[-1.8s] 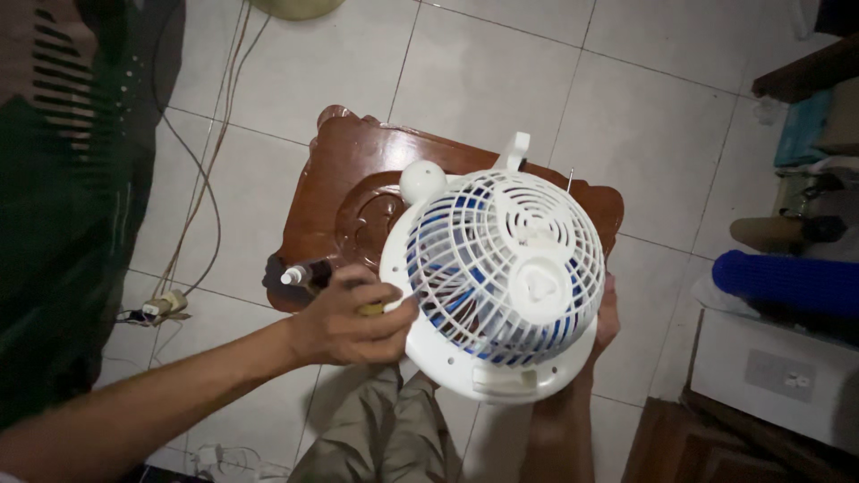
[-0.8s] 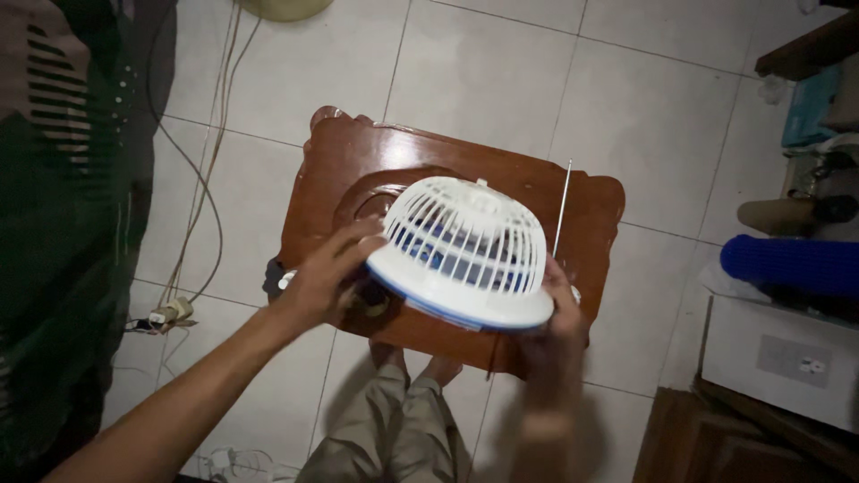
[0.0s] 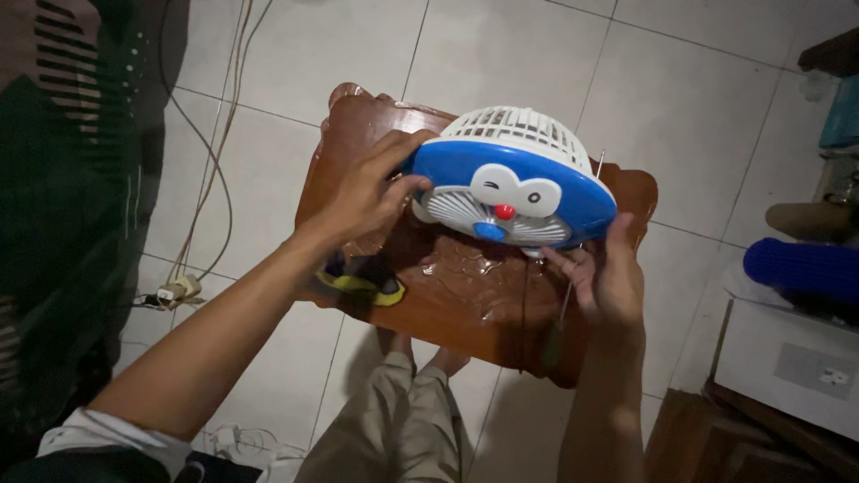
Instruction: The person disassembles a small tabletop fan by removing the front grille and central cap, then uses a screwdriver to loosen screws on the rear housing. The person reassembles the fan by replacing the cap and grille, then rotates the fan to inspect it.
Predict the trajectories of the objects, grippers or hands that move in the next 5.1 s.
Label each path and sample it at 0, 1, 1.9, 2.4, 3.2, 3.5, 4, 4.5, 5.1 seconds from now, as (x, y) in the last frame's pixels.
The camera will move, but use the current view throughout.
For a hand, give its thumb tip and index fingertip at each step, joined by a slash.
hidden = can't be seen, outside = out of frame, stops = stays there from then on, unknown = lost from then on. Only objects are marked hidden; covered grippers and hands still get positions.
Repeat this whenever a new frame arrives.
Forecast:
blue and white cartoon tabletop fan: (510, 185) (494, 191) (483, 176) (493, 189) (483, 198) (505, 116) stops
black power cord: (525, 315) (527, 294) (597, 298) (681, 293) (791, 293) outside outside (471, 23) (449, 84)
left hand: (425, 184)/(430, 135) (411, 196)/(421, 151) (403, 182)/(396, 139) (413, 200)/(422, 159) (398, 216)/(423, 160) (714, 197)/(807, 67) outside (363, 61)/(373, 68) (400, 152)/(395, 150)
right hand: (628, 213)/(581, 199) (520, 316)/(521, 314) (613, 323)/(609, 325) (714, 310)/(690, 299) outside outside (809, 28)/(806, 4) (644, 104)/(642, 96) (567, 177)/(567, 172)

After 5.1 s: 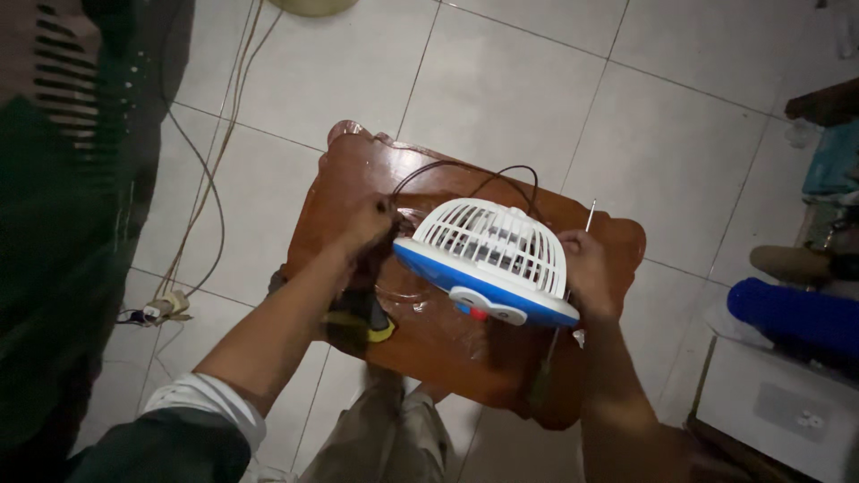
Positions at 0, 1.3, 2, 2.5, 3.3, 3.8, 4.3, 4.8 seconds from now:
black power cord: (450, 164) (334, 183) (334, 183) (334, 183) (334, 183) (334, 183) hidden hidden
dark gray and yellow cloth: (357, 319) (357, 319) (323, 270) (311, 235) (336, 119) (343, 129) (347, 131) (349, 142)
small dark spray bottle with white cap: (315, 315) (315, 315) (296, 249) (250, 160) (295, 185) (295, 166) (308, 160) (296, 172)
left hand: (399, 212)/(394, 209) (346, 297)/(342, 292) (315, 250)/(294, 215) (275, 165)/(255, 146) (320, 184)/(296, 157) (321, 168)/(292, 137) (329, 184)/(288, 148) (388, 285)/(355, 226)
right hand: (557, 246)/(557, 241) (527, 304)/(525, 295) (343, 274)/(345, 256) (350, 210)/(362, 201) (372, 105)/(371, 88) (388, 136)/(393, 117) (372, 170)/(382, 137) (499, 295)/(506, 265)

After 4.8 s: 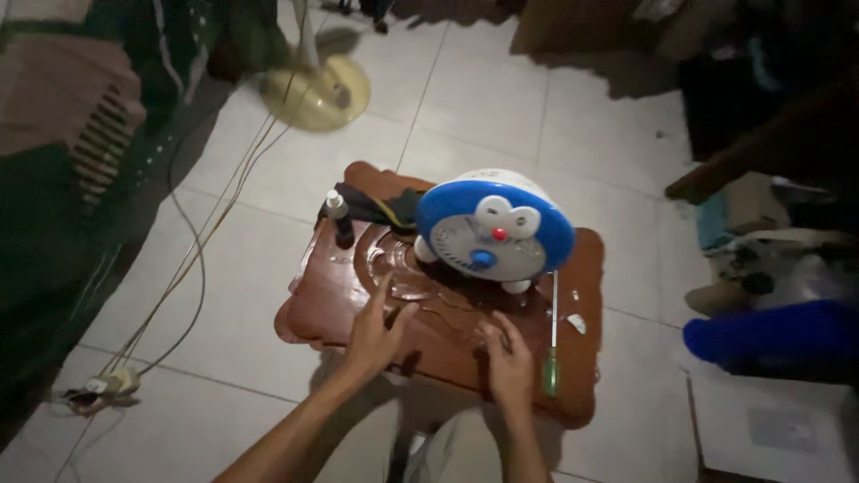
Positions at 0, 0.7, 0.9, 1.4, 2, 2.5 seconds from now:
left hand: (414, 304)/(389, 266) (425, 323)/(425, 279) (414, 322)/(420, 280) (413, 341)/(423, 284) (405, 345)/(409, 283) (407, 346)/(409, 283)
right hand: (490, 328)/(491, 311) (606, 378)/(581, 323) (617, 387)/(603, 329) (622, 411)/(610, 336) (620, 416)/(608, 341) unknown

